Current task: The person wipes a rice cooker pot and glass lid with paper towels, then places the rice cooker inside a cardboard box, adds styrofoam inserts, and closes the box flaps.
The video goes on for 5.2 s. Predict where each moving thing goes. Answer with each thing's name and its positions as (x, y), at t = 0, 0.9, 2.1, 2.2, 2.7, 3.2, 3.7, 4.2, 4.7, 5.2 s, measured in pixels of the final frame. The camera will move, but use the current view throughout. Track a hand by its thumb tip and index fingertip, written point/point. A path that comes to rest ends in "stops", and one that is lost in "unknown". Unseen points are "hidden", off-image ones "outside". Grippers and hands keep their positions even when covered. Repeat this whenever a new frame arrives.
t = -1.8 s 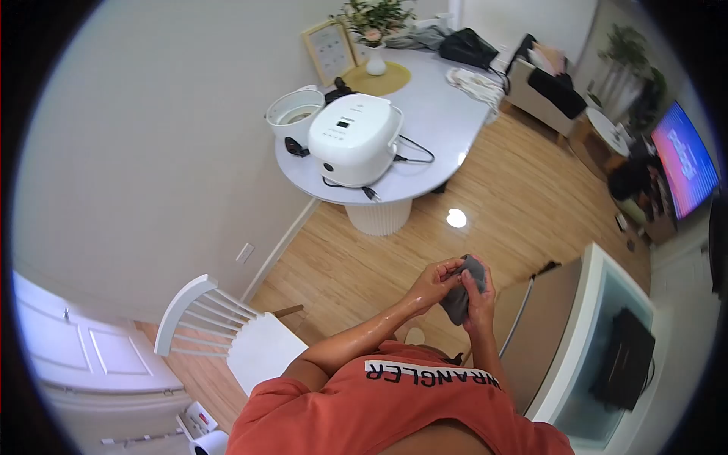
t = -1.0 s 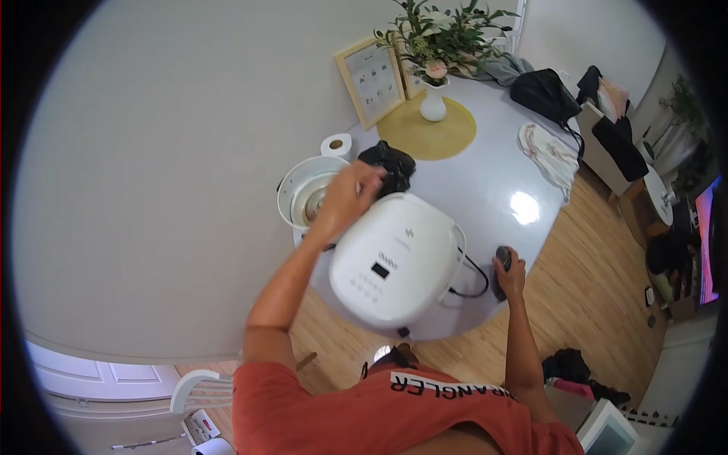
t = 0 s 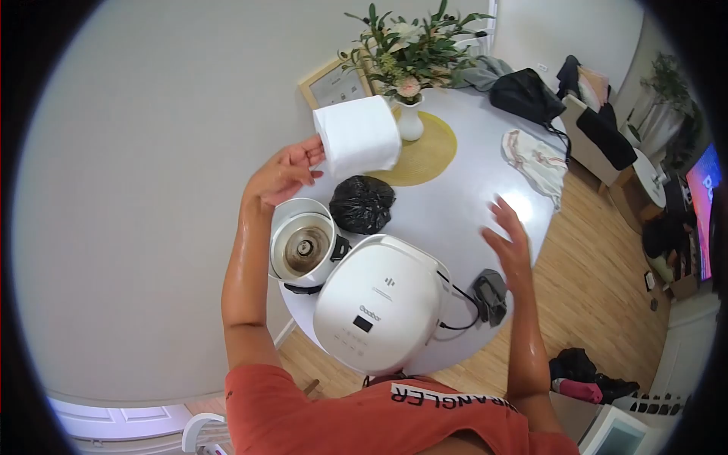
white paper roll: (357, 136) (372, 372) (257, 158) (263, 151) (310, 166) hidden hidden hidden hidden hidden
crumpled white paper towel: hidden (466, 399) (299, 120) (315, 125) (391, 172) outside hidden hidden hidden hidden
left hand: (306, 185)/(336, 137) (381, 431)/(353, 372) (257, 173)/(255, 173) (265, 166)/(263, 164) (310, 178)/(302, 174) (398, 225)/(414, 195) unknown
right hand: (483, 232)/(498, 199) (447, 423)/(459, 381) (301, 118)/(310, 115) (312, 132)/(320, 128) (399, 176)/(406, 178) outside unknown

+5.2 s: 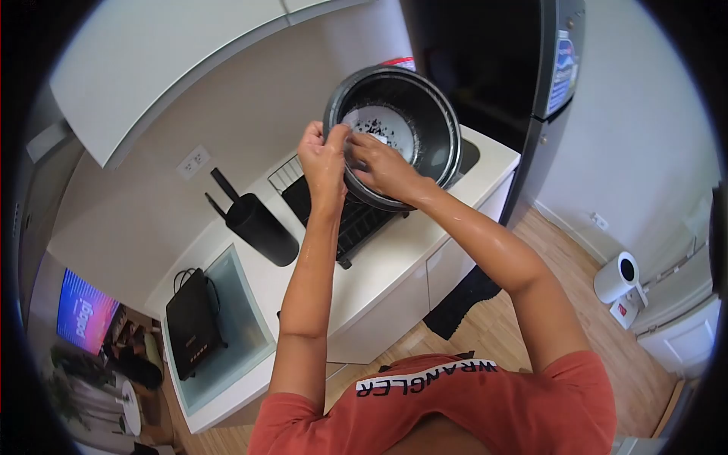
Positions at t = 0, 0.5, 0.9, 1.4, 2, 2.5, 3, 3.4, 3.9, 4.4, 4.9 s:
crumpled white paper towel: (373, 142) (411, 91) (441, 118) (447, 112) (406, 58) (429, 88) (415, 152) (442, 102) (437, 90) (484, 111) (465, 90)
metal rice cooker inner pot: (392, 138) (438, 110) (444, 107) (413, 96) (435, 109) (448, 114) (425, 121) (430, 138) (428, 136) (412, 121) (422, 135)
left hand: (343, 123)/(335, 130) (390, 113)/(390, 104) (409, 103)/(410, 93) (380, 96)/(384, 100) (391, 108)/(391, 102) (405, 105)/(403, 97) (381, 105)/(380, 100) (395, 124)/(392, 112) (403, 127)/(400, 129) (356, 132)/(368, 129) (375, 133)/(390, 133)
right hand: (356, 169)/(347, 155) (408, 106)/(404, 96) (439, 122)/(439, 114) (443, 129)/(446, 124) (412, 72)/(401, 64) (423, 112)/(416, 100) (422, 183)/(419, 159) (457, 142)/(453, 122) (440, 116)/(441, 111) (473, 109)/(457, 112) (421, 118)/(452, 95)

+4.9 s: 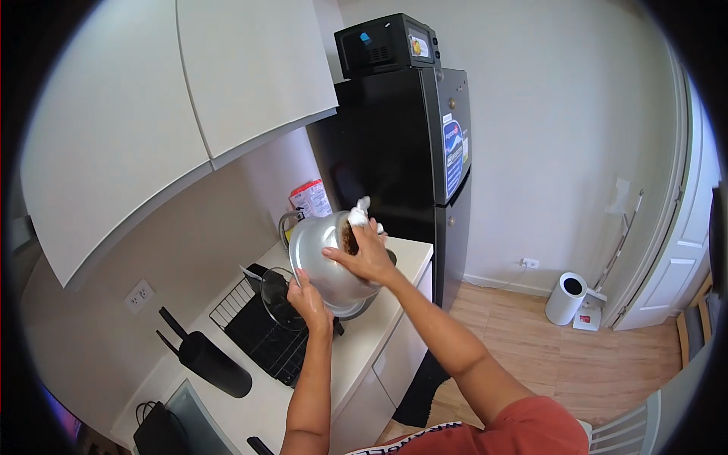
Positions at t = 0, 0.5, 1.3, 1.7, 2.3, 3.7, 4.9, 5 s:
crumpled white paper towel: (362, 215) (348, 219) (375, 252) (378, 221) (349, 235) (309, 281) (365, 305) (372, 288)
metal rice cooker inner pot: (336, 262) (337, 260) (329, 255) (329, 262) (344, 291) (326, 299) (326, 290) (326, 288)
left hand: (295, 270)/(308, 267) (309, 262)/(312, 261) (289, 278)/(303, 269) (261, 296)/(286, 276) (318, 311)/(311, 293) (305, 330)/(290, 307) (307, 309)/(293, 296) (309, 312)/(294, 297)
right hand: (330, 250)/(353, 221) (339, 255)/(339, 249) (368, 272)/(366, 254) (385, 216)/(369, 220) (359, 247)/(354, 237) (309, 286)/(305, 281) (373, 312)/(368, 311) (380, 296)/(373, 290)

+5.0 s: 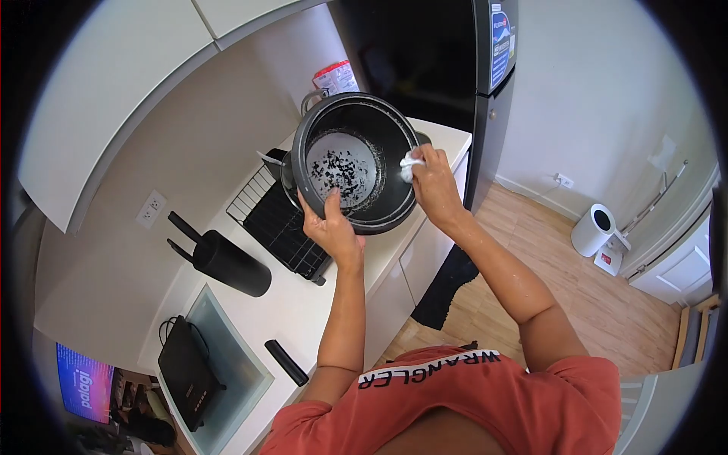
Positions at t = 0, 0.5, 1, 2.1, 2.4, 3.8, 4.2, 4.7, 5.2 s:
crumpled white paper towel: (409, 166) (329, 171) (393, 116) (365, 186) (398, 133) hidden hidden hidden hidden
metal rice cooker inner pot: (356, 163) (398, 189) (388, 184) (411, 176) (422, 176) outside hidden hidden hidden
left hand: (334, 191)/(315, 174) (349, 202)/(346, 181) (362, 202)/(349, 172) (363, 204)/(359, 186) (379, 203)/(372, 172) outside unknown
right hand: (418, 177)/(411, 169) (351, 177)/(325, 182) (411, 124)/(381, 106) (378, 208)/(370, 203) (410, 162)/(407, 156) unknown

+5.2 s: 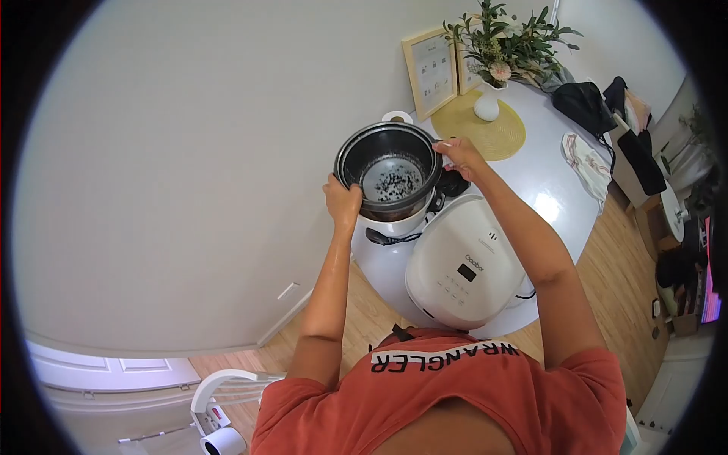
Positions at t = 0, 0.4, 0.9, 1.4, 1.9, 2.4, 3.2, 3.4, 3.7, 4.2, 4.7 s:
crumpled white paper towel: (447, 159) (437, 162) (486, 168) (579, 329) outside hidden hidden hidden hidden hidden hidden
metal rice cooker inner pot: (388, 168) (388, 182) (404, 175) (404, 175) hidden hidden hidden hidden hidden hidden hidden
left hand: (352, 186)/(336, 173) (358, 202)/(341, 193) (380, 177)/(351, 154) (578, 316)/(581, 302) outside unknown
right hand: (433, 144)/(432, 147) (429, 164)/(433, 167) (491, 155)/(480, 158) (580, 344)/(591, 328) outside unknown

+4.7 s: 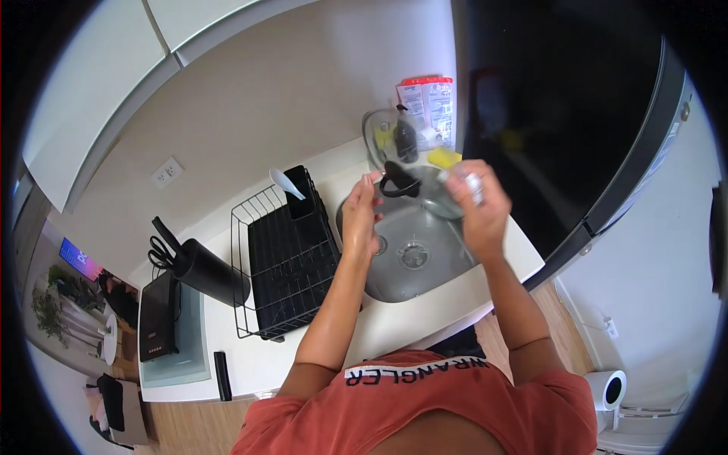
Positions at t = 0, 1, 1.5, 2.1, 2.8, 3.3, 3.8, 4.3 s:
crumpled white paper towel: (469, 187) (357, 206) (354, 214) (398, 209) (348, 190) (453, 206) (432, 184) (461, 187)
glass lid with black handle: (409, 168) (386, 203) (389, 199) (373, 187) (388, 209) (377, 189) (411, 199) (409, 192)
left hand: (366, 177)/(382, 181) (338, 196)/(357, 203) (334, 192)/(353, 198) (308, 193)/(327, 199) (336, 193)/(355, 201) (315, 192)/(335, 197) (354, 200)/(364, 209) (333, 186)/(360, 198)
right hand: (451, 182)/(455, 175) (377, 204)/(359, 199) (374, 229)/(362, 224) (415, 229)/(397, 221) (374, 188)/(357, 184) (447, 207)/(446, 191) (438, 183)/(432, 168) (471, 176)/(459, 167)

